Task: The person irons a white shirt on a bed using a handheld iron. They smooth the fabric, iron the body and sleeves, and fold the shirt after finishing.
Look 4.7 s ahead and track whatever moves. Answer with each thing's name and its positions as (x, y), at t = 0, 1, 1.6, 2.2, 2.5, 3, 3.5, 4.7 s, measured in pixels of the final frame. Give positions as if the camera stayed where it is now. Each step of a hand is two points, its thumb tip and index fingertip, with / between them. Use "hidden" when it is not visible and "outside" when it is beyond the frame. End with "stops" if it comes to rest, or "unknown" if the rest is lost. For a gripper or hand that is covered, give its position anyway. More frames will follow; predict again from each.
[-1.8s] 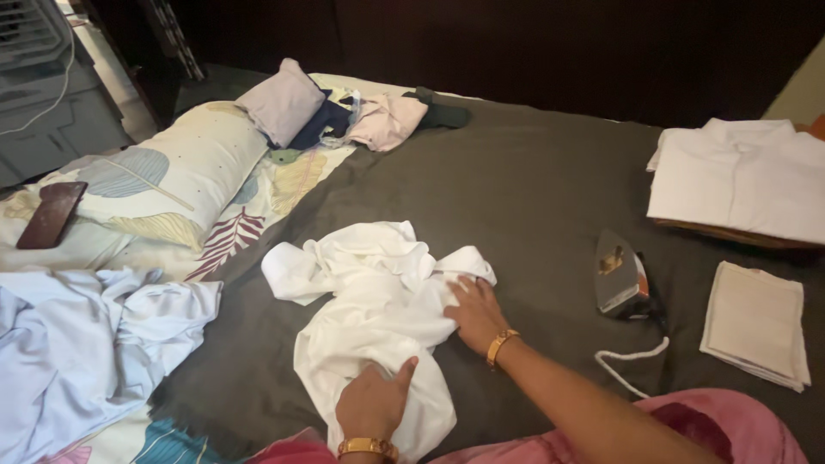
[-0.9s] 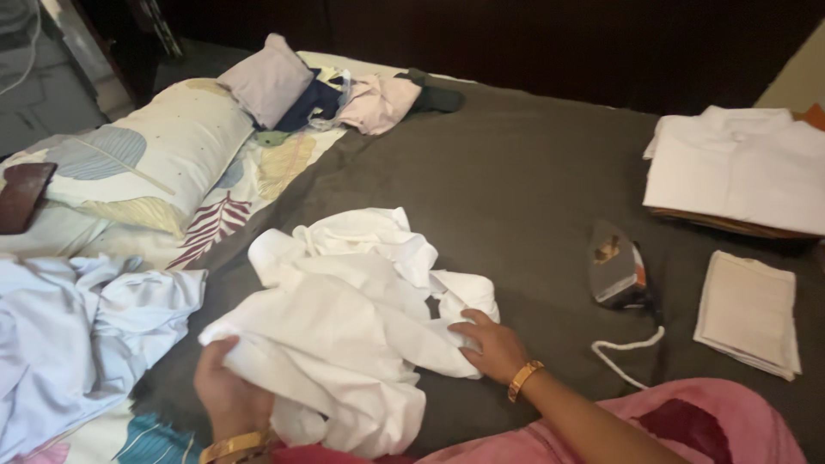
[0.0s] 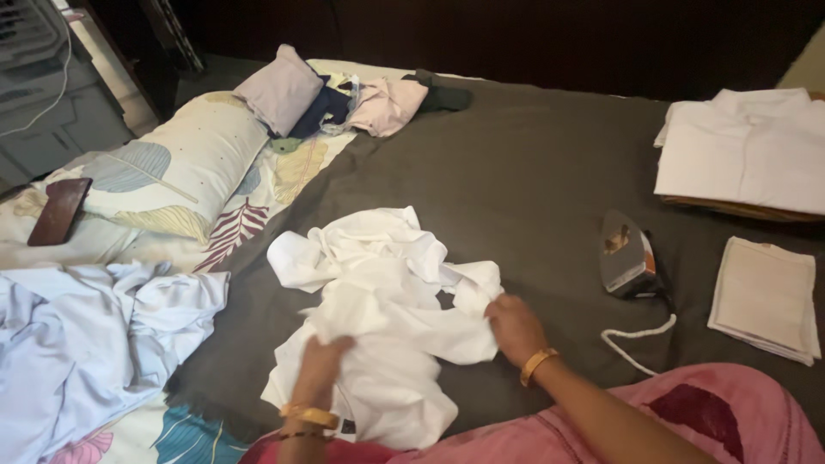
white long-sleeved shirt: (371, 322) (399, 323) (396, 305) (366, 328) (366, 330) (361, 324) (365, 311) (375, 315)
left hand: (353, 337)/(352, 327) (428, 328)/(426, 316) (431, 317)/(428, 314) (295, 319)/(301, 321) (299, 322)/(301, 324) (245, 321)/(247, 334) (482, 330)/(470, 315) (479, 335)/(482, 324)
right hand: (492, 315)/(487, 313) (575, 316)/(564, 296) (556, 313)/(541, 297) (533, 316)/(524, 302) (542, 320)/(557, 303) (560, 286)/(553, 295) (527, 283)/(509, 288) (550, 277)/(551, 282)

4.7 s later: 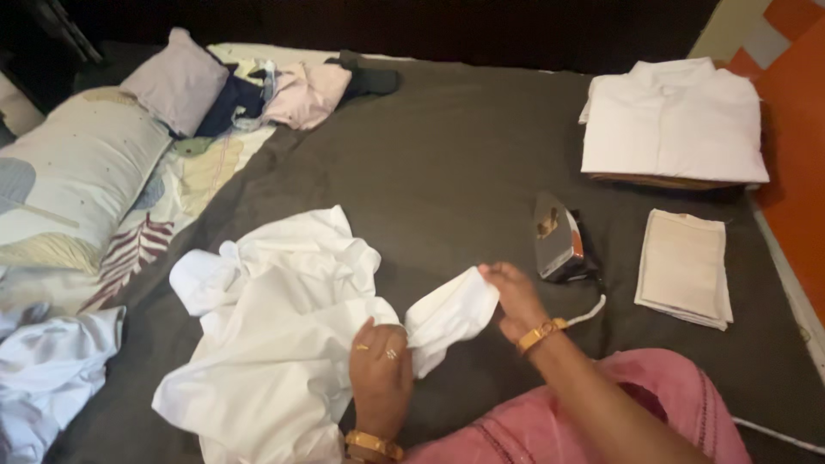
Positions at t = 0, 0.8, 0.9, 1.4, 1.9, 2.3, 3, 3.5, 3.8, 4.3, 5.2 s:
white long-sleeved shirt: (286, 342) (288, 309) (291, 311) (293, 320) (291, 314) (288, 315) (279, 328) (298, 318) (292, 326) (284, 330) (285, 321)
left hand: (401, 349)/(402, 337) (344, 345)/(335, 321) (336, 348)/(331, 331) (298, 344)/(293, 332) (319, 343)/(316, 327) (318, 341)/(318, 336) (353, 324)/(353, 328) (314, 341)/(311, 346) (304, 356)/(298, 360) (299, 353)/(296, 355) (344, 348)/(337, 329)
right hand: (478, 270)/(480, 276) (517, 268)/(518, 250) (510, 274)/(505, 257) (489, 298)/(472, 278) (478, 309)/(471, 286) (477, 310)/(469, 288) (477, 310)/(473, 289) (485, 297)/(482, 283) (456, 288)/(445, 272) (446, 275)/(446, 268) (581, 211)/(579, 208)

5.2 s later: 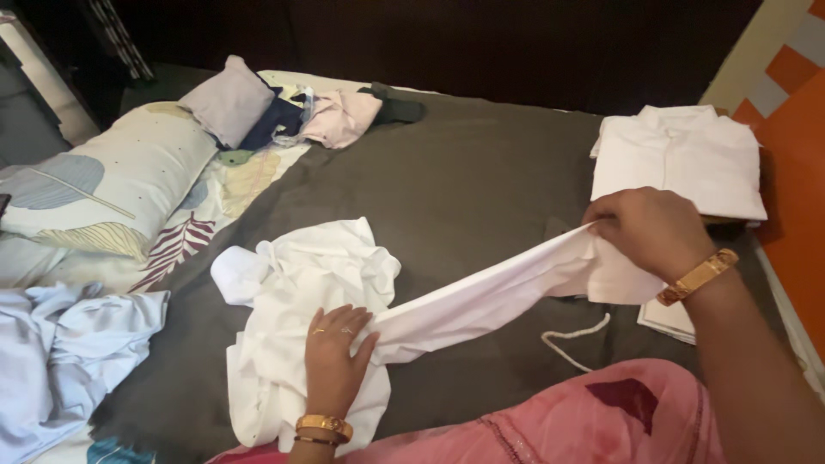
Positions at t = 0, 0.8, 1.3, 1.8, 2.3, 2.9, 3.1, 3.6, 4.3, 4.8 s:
white long-sleeved shirt: (329, 303) (355, 313) (319, 306) (128, 216) (248, 288) (224, 282) (228, 304) (239, 302) (246, 292) (246, 292)
left hand: (375, 334)/(370, 316) (365, 335)/(363, 326) (238, 304)/(234, 301) (44, 214)/(46, 216) (209, 232)/(211, 235) (269, 304)/(263, 301) (268, 345)/(265, 345) (276, 361)/(270, 367) (355, 374)/(349, 357) (354, 366)/(349, 351)
right hand: (593, 228)/(591, 225) (665, 196)/(655, 189) (604, 180)/(598, 183) (417, 128)/(414, 121) (526, 221)/(525, 218) (509, 278)/(499, 269) (512, 304)/(506, 302) (532, 314)/(532, 319) (638, 267)/(638, 261) (610, 265)/(600, 264)

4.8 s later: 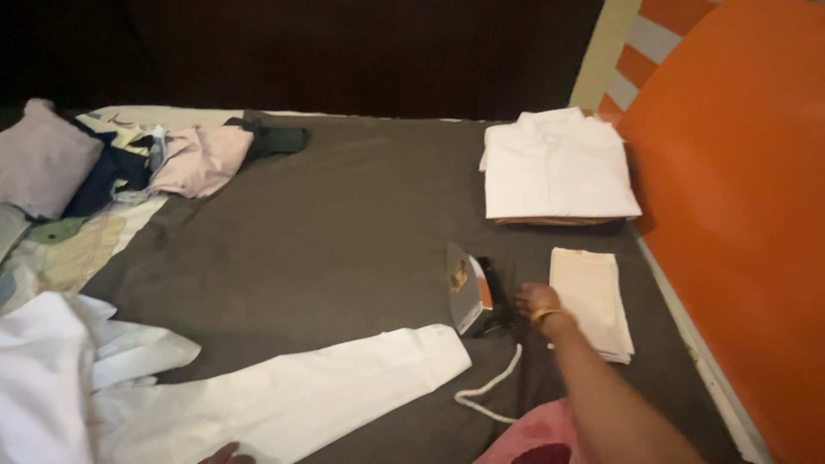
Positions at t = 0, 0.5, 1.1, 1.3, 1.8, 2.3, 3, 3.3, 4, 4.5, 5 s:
white long-sleeved shirt: (103, 393) (103, 393) (103, 393) (103, 393) (103, 393) (106, 424) (103, 421) (96, 425) (89, 417) (96, 418) (73, 434)
black corded iron: (476, 293) (447, 286) (376, 380) (381, 388) (304, 431) outside outside outside outside outside (394, 345)
left hand: outside/(254, 445) outside/(264, 447) outside/(256, 463) outside/(257, 463) outside/(183, 448) outside outside outside outside outside (188, 445)/(200, 441)
right hand: (525, 280)/(516, 278) (468, 277)/(468, 281) (384, 345)/(396, 329) (394, 348)/(406, 333) (320, 387)/(333, 382) (219, 457)/(232, 429) outside/(215, 459) (174, 459)/(199, 426) (229, 452)/(247, 423) outside (437, 287)/(446, 292)

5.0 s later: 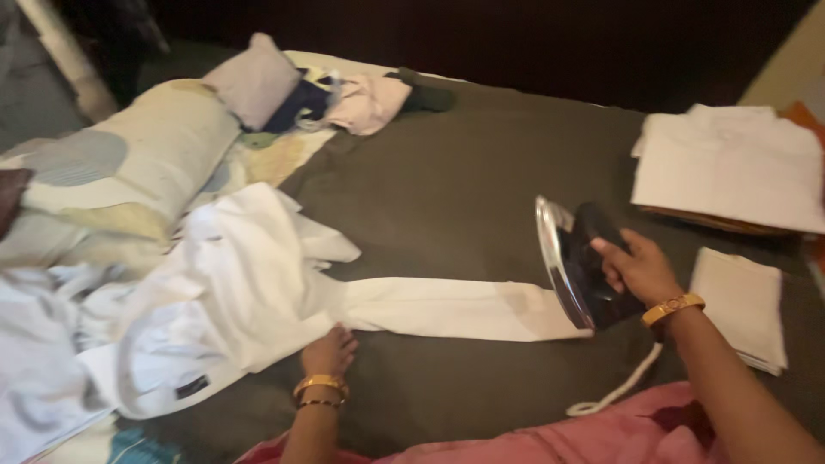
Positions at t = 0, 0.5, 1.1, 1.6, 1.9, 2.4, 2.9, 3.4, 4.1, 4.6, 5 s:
white long-sleeved shirt: (251, 296) (299, 274) (303, 279) (276, 297) (264, 292) (265, 299) (261, 301) (264, 295) (271, 294) (267, 294) (261, 294)
black corded iron: (583, 267) (659, 252) (660, 245) (612, 263) (527, 303) (388, 311) (378, 344) (383, 305) (429, 331) (354, 377) (463, 325)
left hand: (337, 326)/(343, 328) (528, 350)/(523, 321) (558, 339)/(548, 325) (333, 379)/(317, 347) (287, 345)/(279, 345) (284, 350)/(245, 366) (264, 374)/(238, 371) (269, 371)/(248, 371) (272, 363)/(260, 360) (250, 368)/(243, 366) (240, 375)/(230, 371)
right hand: (595, 243)/(599, 252) (687, 233)/(682, 244) (691, 230)/(687, 239) (626, 247)/(628, 259) (531, 289)/(535, 284) (370, 301)/(377, 284) (365, 339)/(369, 323) (354, 295)/(367, 271) (412, 311)/(429, 304) (334, 366)/(351, 353) (456, 303)/(469, 300)

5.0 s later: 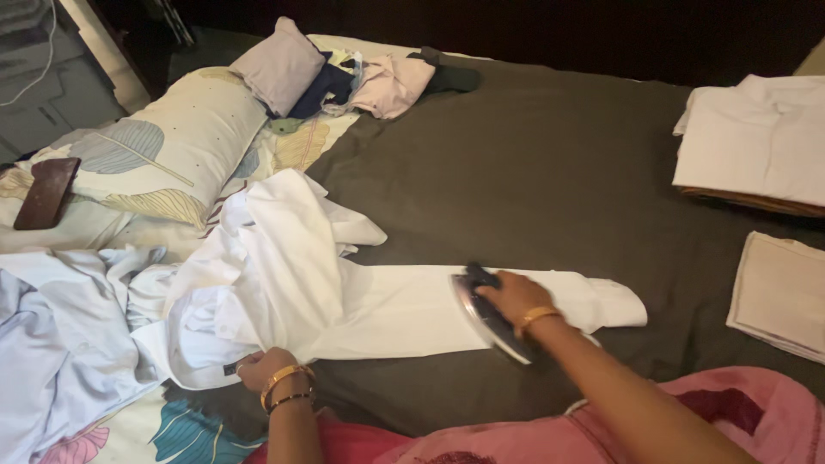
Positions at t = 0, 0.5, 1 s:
black corded iron: (490, 313) (445, 338) (464, 295)
left hand: (273, 358)/(263, 355) (343, 293)/(325, 277) (409, 327)/(386, 295)
right hand: (483, 291)/(495, 288) (425, 313)/(435, 300) (453, 266)/(464, 261)

